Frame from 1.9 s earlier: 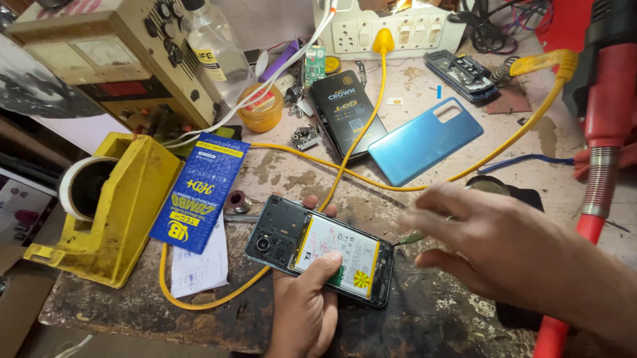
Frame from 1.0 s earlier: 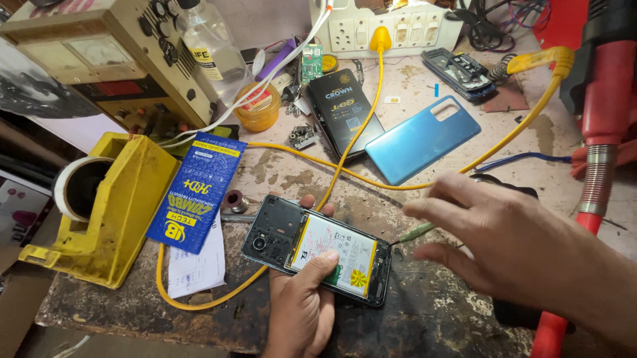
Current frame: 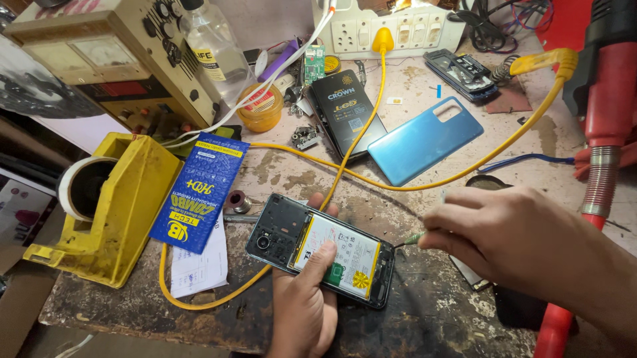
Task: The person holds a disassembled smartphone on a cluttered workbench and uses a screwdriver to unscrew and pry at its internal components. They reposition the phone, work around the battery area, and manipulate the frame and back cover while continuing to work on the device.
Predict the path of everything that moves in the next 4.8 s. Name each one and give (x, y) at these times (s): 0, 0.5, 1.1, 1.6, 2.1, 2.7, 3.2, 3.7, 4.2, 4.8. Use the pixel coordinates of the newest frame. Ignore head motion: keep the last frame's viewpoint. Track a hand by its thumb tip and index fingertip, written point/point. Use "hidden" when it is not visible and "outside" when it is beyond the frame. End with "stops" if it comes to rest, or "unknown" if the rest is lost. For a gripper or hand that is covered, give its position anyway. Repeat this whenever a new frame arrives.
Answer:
small green screwdriver: (416, 239) (413, 243) (408, 258) (408, 258) (406, 262) stops
left hand: (332, 247)/(305, 205) (327, 276)/(303, 205) (322, 275)/(314, 211) (322, 276)/(309, 208) (328, 282)/(304, 209) (330, 284)/(308, 216) (329, 285)/(295, 213) (329, 279)/(301, 209) (328, 281)/(305, 214) (324, 279)/(298, 209)
right hand: (424, 250)/(426, 227) (424, 255)/(407, 238) (423, 272)/(419, 252) (422, 271)/(415, 249) (420, 272)/(434, 258) (416, 282)/(437, 266) (417, 296)/(426, 268) (412, 293)/(422, 267) (410, 296)/(421, 270) (410, 291)/(418, 249)

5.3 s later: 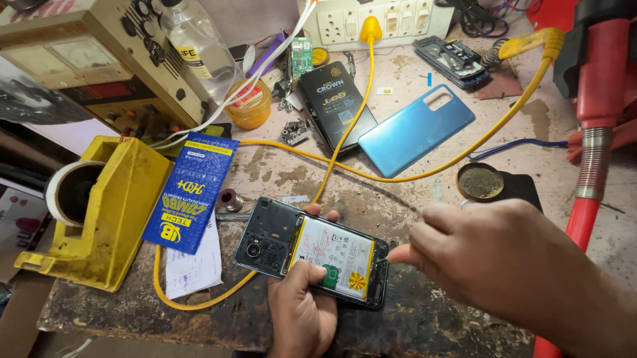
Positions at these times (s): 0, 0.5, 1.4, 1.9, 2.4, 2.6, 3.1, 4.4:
opened smartphone with exposed battery: (313, 253) (312, 253) (308, 251) (302, 250) stops
left hand: (322, 275)/(293, 206) (321, 275)/(298, 208) (313, 269)/(298, 207) stops
right hand: (412, 267)/(428, 248) (407, 276)/(437, 265) (403, 271)/(414, 253) (401, 269)/(411, 255) (400, 277)/(419, 256) (401, 282)/(434, 266) (401, 282)/(389, 246) (441, 270)/(399, 260)

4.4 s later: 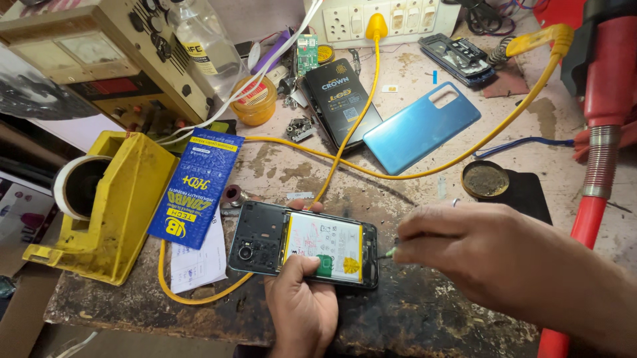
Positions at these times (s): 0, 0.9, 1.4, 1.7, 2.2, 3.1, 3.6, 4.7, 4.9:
left hand: (312, 264)/(294, 206) (311, 262)/(282, 206) (314, 263)/(287, 206) (317, 262)/(285, 207) (322, 254)/(289, 201) stops
right hand: (444, 268)/(402, 257) (409, 276)/(398, 262) (409, 267)/(405, 251) (402, 279)/(419, 260) (422, 267)/(432, 249) (417, 266)/(418, 245) (412, 267)/(409, 246) stops

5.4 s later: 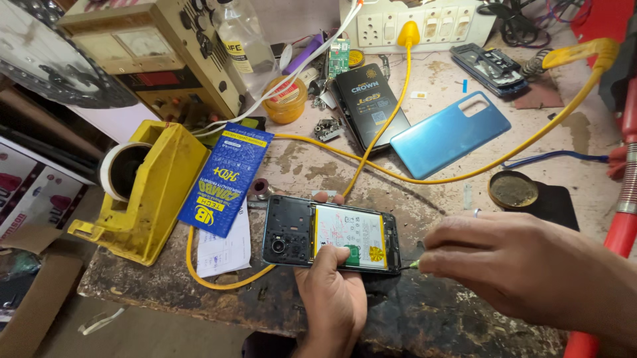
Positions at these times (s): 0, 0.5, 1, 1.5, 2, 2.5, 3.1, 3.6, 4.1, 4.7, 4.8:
small green screwdriver: (415, 265) (424, 259) (418, 259) (416, 261) (433, 226) (408, 238) (395, 255) (401, 255) (399, 255) (419, 209) (417, 210)
right hand: (452, 284)/(429, 266) (440, 277)/(439, 254) (455, 273)/(434, 261) (442, 278)/(425, 257) (474, 232)/(454, 219) (404, 250)/(399, 233) (407, 259)/(399, 240) (411, 259)/(400, 239) (409, 258)/(403, 237) (424, 224)/(411, 199) (418, 225)/(411, 209)

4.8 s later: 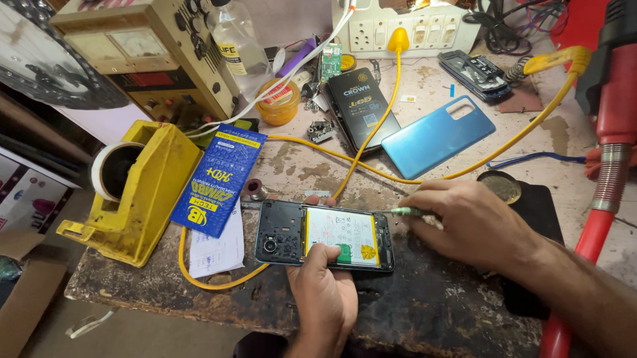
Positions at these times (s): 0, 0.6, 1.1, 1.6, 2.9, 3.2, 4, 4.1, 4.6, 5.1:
opened smartphone with exposed battery: (324, 236) (331, 236) (327, 236) (330, 238) (338, 239) stops
small green screwdriver: (408, 211) (398, 272) (390, 273) (412, 208) (395, 221) (395, 224) (403, 226) (411, 214) (410, 211) (399, 224)
left hand: (335, 253)/(309, 202) (344, 254)/(316, 200) (340, 252)/(316, 202) (337, 258)/(309, 201) (346, 255)/(302, 196) (348, 255)/(325, 203) (347, 254)/(324, 201) (347, 255)/(324, 202) (342, 257)/(323, 203) (348, 260)/(324, 204)
right hand: (409, 225)/(402, 209) (408, 282)/(400, 263) (402, 275)/(396, 255) (414, 223)/(409, 199) (404, 236)/(398, 215) (404, 232)/(399, 213) (409, 233)/(399, 212) (414, 225)/(404, 200) (404, 225)/(400, 209) (403, 237)/(390, 215)

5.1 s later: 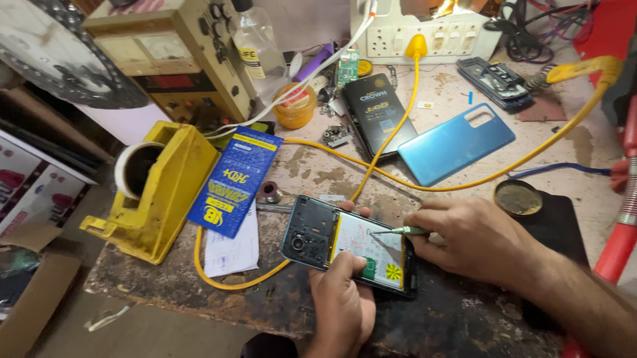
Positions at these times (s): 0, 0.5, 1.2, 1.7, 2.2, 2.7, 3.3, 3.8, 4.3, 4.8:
small green screwdriver: (412, 231) (410, 233) (421, 223) (420, 229) (414, 231) (413, 234) (431, 213) (448, 196) (445, 195) (440, 200)
left hand: (359, 264)/(336, 208) (363, 262)/(336, 204) (357, 261)/(343, 206) (362, 261)/(346, 206) (363, 260)/(342, 205) (365, 260)/(347, 206) (356, 259)/(336, 205) (354, 261)/(333, 207) (354, 262)/(324, 202) (354, 261)/(338, 208)
right hand: (415, 244)/(402, 221) (415, 250)/(406, 223) (412, 237)/(408, 220) (418, 245)/(414, 221) (412, 248)/(406, 220) (417, 242)/(404, 221) (421, 226)/(415, 206) (445, 199)/(447, 168) (437, 197)/(448, 156) (436, 207)/(440, 165)

